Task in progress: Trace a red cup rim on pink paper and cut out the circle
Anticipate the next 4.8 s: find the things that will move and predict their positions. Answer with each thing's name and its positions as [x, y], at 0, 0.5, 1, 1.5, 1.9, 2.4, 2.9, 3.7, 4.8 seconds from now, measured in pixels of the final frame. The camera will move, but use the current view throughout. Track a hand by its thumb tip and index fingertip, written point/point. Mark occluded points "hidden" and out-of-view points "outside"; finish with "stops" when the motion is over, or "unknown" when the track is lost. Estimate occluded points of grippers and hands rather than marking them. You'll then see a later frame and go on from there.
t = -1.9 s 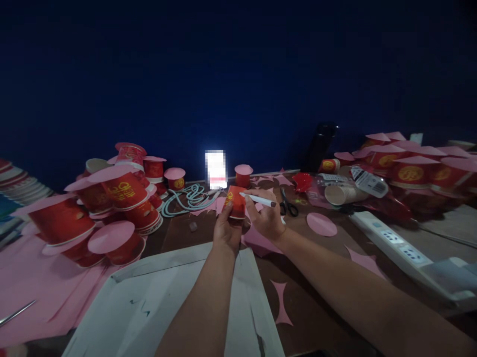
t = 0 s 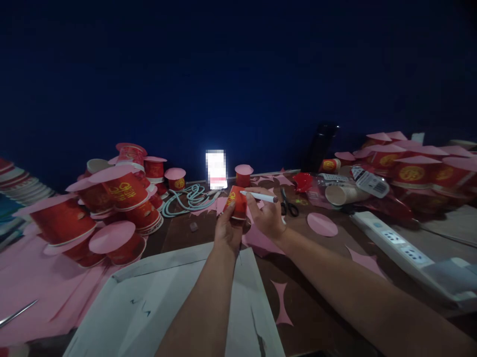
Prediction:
left hand: [235, 202]/[237, 198] [232, 202]/[234, 199] [231, 202]/[233, 199] [229, 201]/[231, 198] [231, 202]/[233, 199] [232, 203]/[234, 201] [248, 203]/[245, 198] [238, 203]/[238, 202] [237, 203]/[238, 199]

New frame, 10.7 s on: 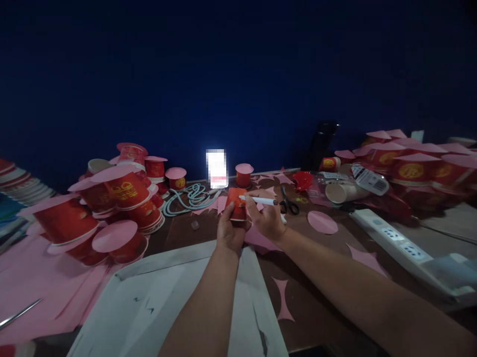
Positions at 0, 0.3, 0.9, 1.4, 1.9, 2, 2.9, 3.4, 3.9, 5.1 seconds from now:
red paper cup: [237, 204] [236, 204] [237, 205] [237, 204] [237, 204] [237, 204] [235, 205] [244, 198] [243, 201] [230, 205]
left hand: [235, 202]/[237, 200] [232, 201]/[235, 200] [235, 201]/[237, 199] [236, 202]/[237, 198] [235, 202]/[236, 198] [234, 202]/[235, 198] [227, 202]/[232, 197] [244, 203]/[245, 198] [241, 202]/[248, 199] [221, 203]/[225, 198]
right hand: [247, 199]/[245, 198] [248, 198]/[246, 198] [251, 194]/[248, 191] [251, 194]/[247, 192] [250, 196]/[247, 196] [249, 197]/[247, 197] [243, 197]/[241, 191] [245, 195]/[247, 188] [243, 198]/[247, 190] unknown

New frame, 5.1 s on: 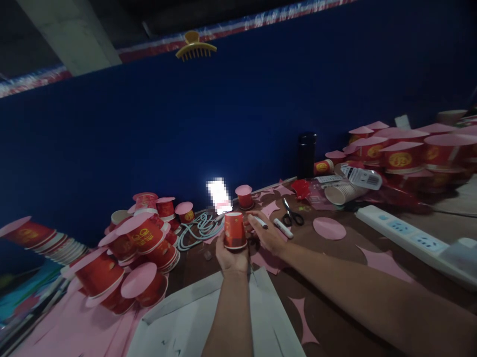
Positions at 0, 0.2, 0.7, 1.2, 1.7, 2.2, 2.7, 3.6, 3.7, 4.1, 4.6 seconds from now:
red paper cup: [235, 230] [236, 224] [243, 220] [248, 223] [252, 222] [252, 223] [249, 220] [249, 216] [248, 215] [239, 215] [235, 215]
white marker pen: [262, 220] [262, 220] [265, 218] hidden hidden hidden [262, 217] [262, 214] [262, 215] [259, 223] [251, 232]
left hand: [226, 229]/[230, 224] [235, 227]/[236, 222] [260, 236]/[255, 232] [265, 246]/[267, 241] [270, 245]/[270, 231] [274, 243]/[272, 231] [267, 236]/[266, 229] [256, 227]/[256, 223] [253, 226]/[253, 222] [241, 225]/[241, 223] [239, 226]/[240, 225]

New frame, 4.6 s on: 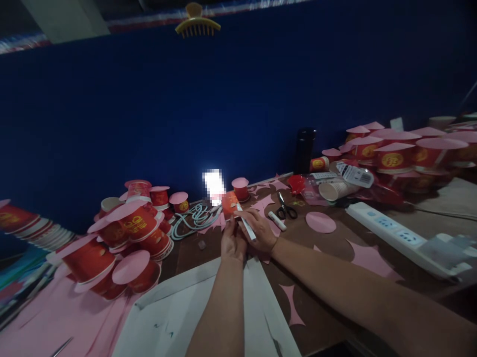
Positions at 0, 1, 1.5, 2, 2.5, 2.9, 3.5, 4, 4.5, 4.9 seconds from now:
left hand: [234, 217]/[235, 216] [223, 220]/[225, 218] [224, 221]/[225, 220] unknown
right hand: [242, 224]/[234, 213] [246, 223]/[239, 210] [241, 224]/[240, 211] [246, 218]/[243, 212] [247, 217]/[243, 213] [247, 216]/[245, 212] [245, 219]/[243, 210] [245, 219]/[240, 215] [242, 225]/[236, 216] [247, 218]/[241, 207]

